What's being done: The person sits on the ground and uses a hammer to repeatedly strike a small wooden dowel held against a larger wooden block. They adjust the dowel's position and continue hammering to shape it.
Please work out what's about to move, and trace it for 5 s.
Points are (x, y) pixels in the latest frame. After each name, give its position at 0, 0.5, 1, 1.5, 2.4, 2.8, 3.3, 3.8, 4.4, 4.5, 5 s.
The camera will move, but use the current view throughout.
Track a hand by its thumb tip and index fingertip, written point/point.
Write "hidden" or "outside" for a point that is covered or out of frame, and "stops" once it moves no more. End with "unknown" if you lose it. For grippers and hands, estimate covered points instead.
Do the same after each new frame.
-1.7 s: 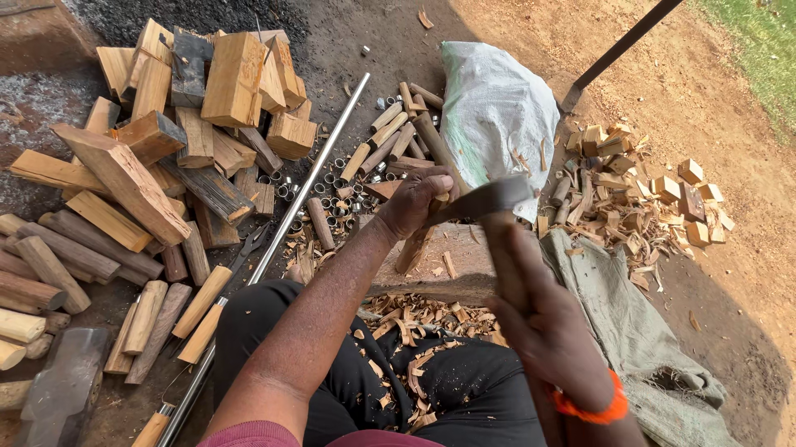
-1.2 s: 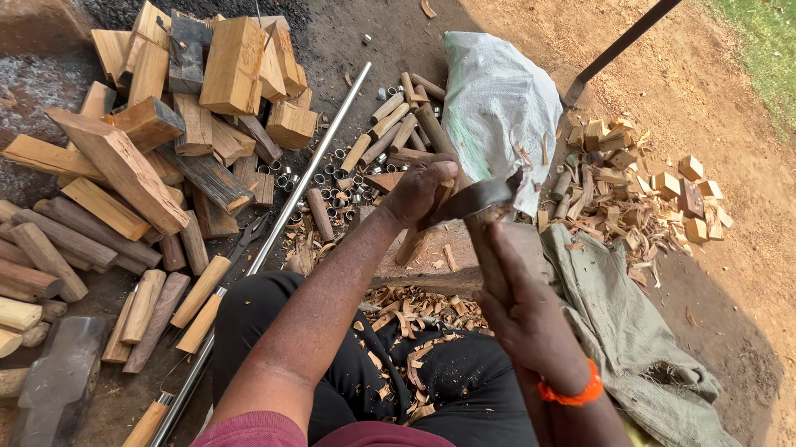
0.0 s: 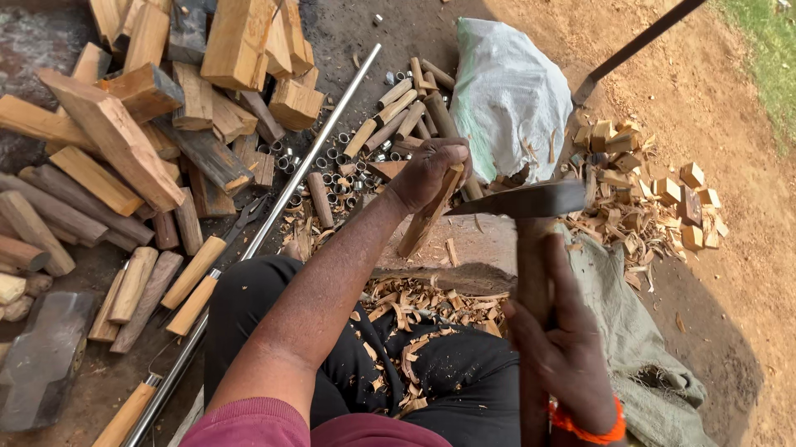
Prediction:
adze hammer with wooden handle: (532, 252) (532, 248) (540, 243) (540, 261) (517, 256) (452, 281) (464, 298) (471, 295) (471, 295) (471, 295) (525, 260)
faceted wooden dowel: (429, 211) (427, 211) (426, 212) (423, 207) (427, 209) (413, 195) (389, 175) (390, 177) (391, 179) (392, 181) (403, 191)
left hand: (461, 150)/(461, 178) (459, 147)/(459, 175) (456, 146)/(457, 173) (449, 139)/(451, 166) (453, 142)/(456, 169) (414, 121)/(421, 150) (340, 103)/(380, 121) (370, 118)/(378, 127) (374, 116)/(391, 134) (377, 116)/(400, 141) (398, 131)/(419, 165)
right hand: (501, 311)/(543, 240) (495, 300)/(540, 232) (499, 297)/(540, 230) (494, 315)/(538, 249) (483, 308)/(521, 243) (438, 317)/(454, 255) (478, 270)/(480, 245) (466, 348)/(479, 297) (437, 339)/(457, 281) (450, 335)/(476, 273) (509, 321)/(539, 255)

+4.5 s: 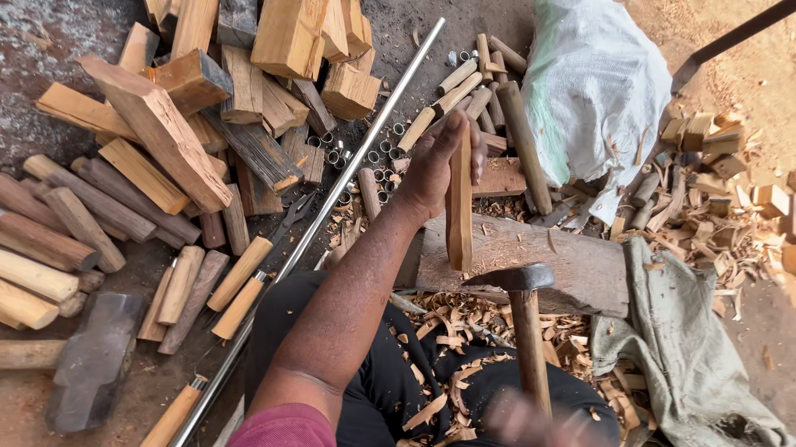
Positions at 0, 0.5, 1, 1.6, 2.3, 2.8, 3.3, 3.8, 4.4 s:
adze hammer with wooden handle: (527, 327) (617, 319) (645, 297) (663, 297) (523, 279) (687, 329) (699, 309) outside (592, 293)
faceted wooden dowel: (459, 194) (473, 210) (475, 212) (466, 200) (468, 199) (471, 213) (468, 213) (465, 209) (462, 197)
left hand: (453, 119)/(472, 145) (478, 142)/(493, 179) (479, 148)/(493, 186) (463, 125)/(480, 166) (472, 128)/(490, 166) (479, 141)/(495, 186) (478, 145)/(493, 186) (471, 140)/(490, 186) (460, 131)/(470, 159)
right hand: (503, 371)/(541, 307) (585, 384)/(638, 318) (590, 367)/(648, 295) (591, 358)/(658, 293) (527, 346)/(562, 279) (603, 364)/(706, 289) (602, 361)/(698, 281) (626, 364)/(706, 293) (549, 352)/(604, 278)

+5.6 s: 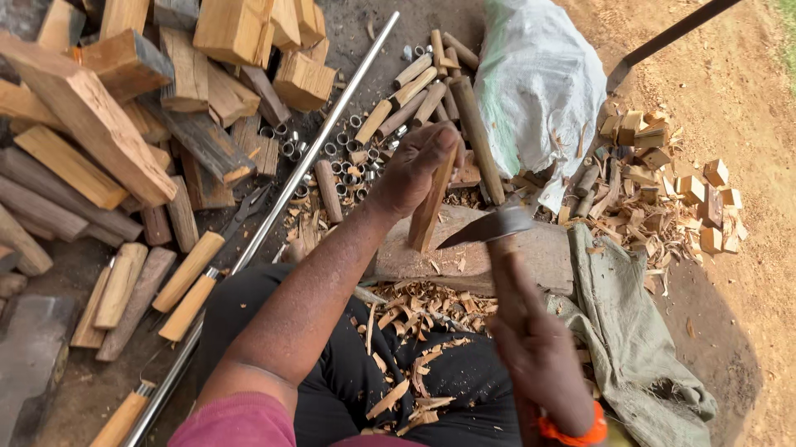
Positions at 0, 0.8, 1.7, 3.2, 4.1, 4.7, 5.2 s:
adze hammer with wooden handle: (507, 271) (644, 270) (486, 279) (492, 283) (539, 287) (598, 306) (570, 282)
left hand: (446, 138)/(451, 166) (457, 152)/(456, 176) (423, 125)/(432, 160) (427, 118)/(439, 141) (449, 155)/(451, 188) stops
right hand: (497, 322)/(522, 254) (583, 326)/(682, 239) (483, 328)/(502, 258) (470, 317)/(502, 260) (511, 347)/(549, 266) (542, 353)/(617, 267) (524, 347)/(590, 256)

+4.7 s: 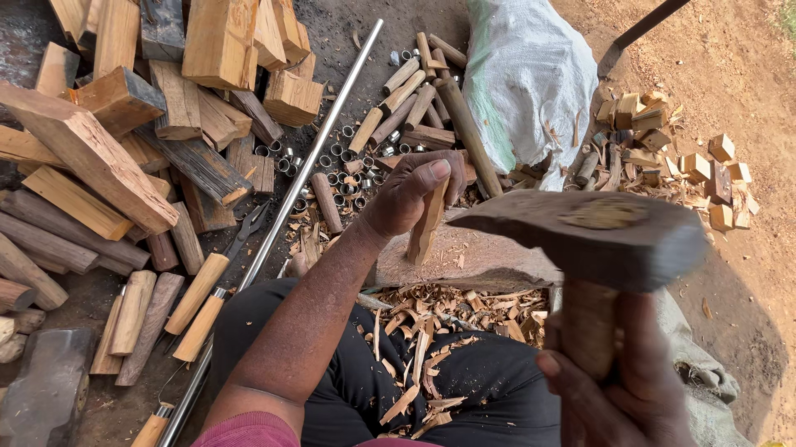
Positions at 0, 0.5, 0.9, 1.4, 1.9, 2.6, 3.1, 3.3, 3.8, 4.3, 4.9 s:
adze hammer with wooden handle: (591, 310) (563, 288) (611, 302) (603, 311) (635, 302) (461, 280) (635, 315) (477, 285) (464, 290) (481, 303) (478, 302)
faceted wooden dowel: (428, 216) (428, 217) (424, 217) (423, 218) (417, 221) (410, 216) (409, 224) (407, 226) (403, 224) (412, 196) (417, 191)
left hand: (439, 166)/(446, 199) (438, 166)/(443, 200) (432, 163)/(440, 196) (432, 164)/(441, 195) (429, 161)/(440, 196) (417, 154)/(426, 191) (424, 161)/(432, 201) (423, 159)/(427, 200) (416, 153)/(422, 194) (411, 127)/(435, 140) (430, 145)/(419, 152)
right hand: (540, 359)/(607, 271) (522, 355)/(581, 261) (551, 352)/(633, 264) (540, 358)/(612, 274) (570, 361)/(666, 272) (471, 333)/(489, 248) (548, 349)/(619, 250) (483, 348)/(505, 269) (465, 337)/(477, 260) (467, 332)/(492, 272) (463, 338)/(487, 276)

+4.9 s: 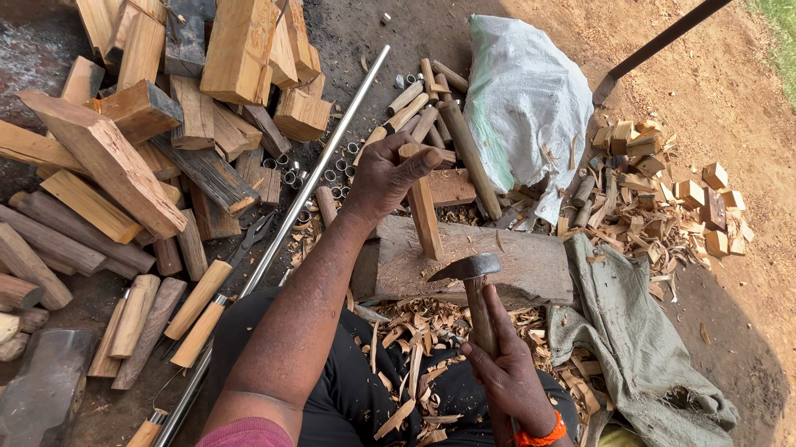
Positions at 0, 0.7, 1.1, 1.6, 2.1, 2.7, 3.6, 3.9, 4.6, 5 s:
adze hammer with wooden handle: (480, 313) (487, 307) (483, 308) (508, 290) (538, 268) (559, 287) (542, 275) (482, 275) (533, 297) (571, 301)
faceted wooden dowel: (422, 204) (386, 110) (424, 203) (426, 219) (427, 222) (426, 227) (422, 220) (423, 223) (418, 220) (421, 227)
left hand: (434, 160)/(424, 166) (444, 194)/(458, 155) (436, 179)/(455, 175) (435, 174)/(445, 189) (440, 179)/(448, 196) (440, 183)/(450, 199) (436, 175)/(447, 192) (435, 174)/(445, 192) (434, 171)/(442, 188) (435, 184)/(444, 198)
right hand: (464, 348)/(489, 288) (470, 343)/(494, 283) (468, 345)/(492, 281) (494, 352)/(520, 275) (512, 337)/(556, 250) (521, 338)/(572, 255) (508, 328)/(553, 243) (476, 329)/(497, 252) (503, 339)/(545, 256) (522, 340)/(580, 247)

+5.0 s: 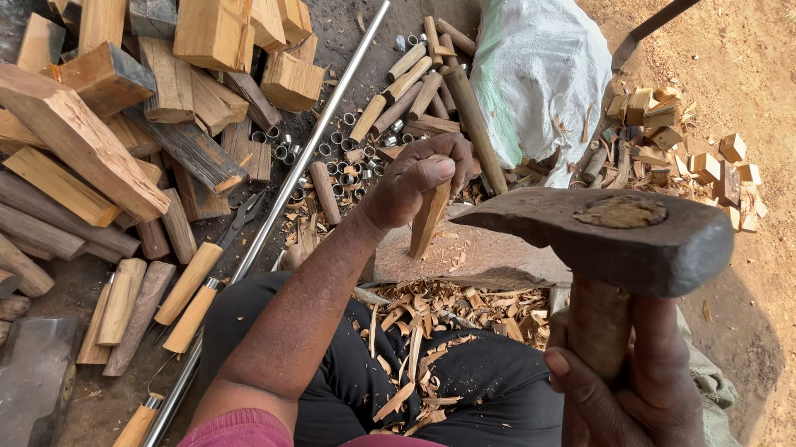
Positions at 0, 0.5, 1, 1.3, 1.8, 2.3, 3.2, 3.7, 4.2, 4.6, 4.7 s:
adze hammer with wooden handle: (599, 313) (598, 303) (529, 281) (575, 295) (548, 294) (564, 297) (526, 273) (495, 281) (472, 286) (512, 287) (471, 277)
faceted wooden dowel: (429, 214) (430, 211) (431, 208) (427, 207) (427, 205) (428, 205) (415, 196) stops
left hand: (448, 165)/(456, 180) (447, 167)/(453, 182) (443, 160)/(450, 176) (441, 161)/(449, 176) (438, 154)/(446, 169) (438, 154)/(446, 171) (418, 136)/(426, 155) (412, 132)/(421, 152) (413, 132)/(424, 152) (415, 139)/(435, 161) (416, 139)/(435, 163)
right hand: (538, 352)/(615, 251) (536, 349)/(616, 255) (505, 335)/(550, 244) (532, 344)/(591, 246) (508, 340)/(557, 257) (518, 337)/(574, 249) (498, 325)/(533, 248) (474, 326)/(498, 255) (464, 329)/(484, 257) (487, 330)/(521, 253) (471, 333)/(491, 257)

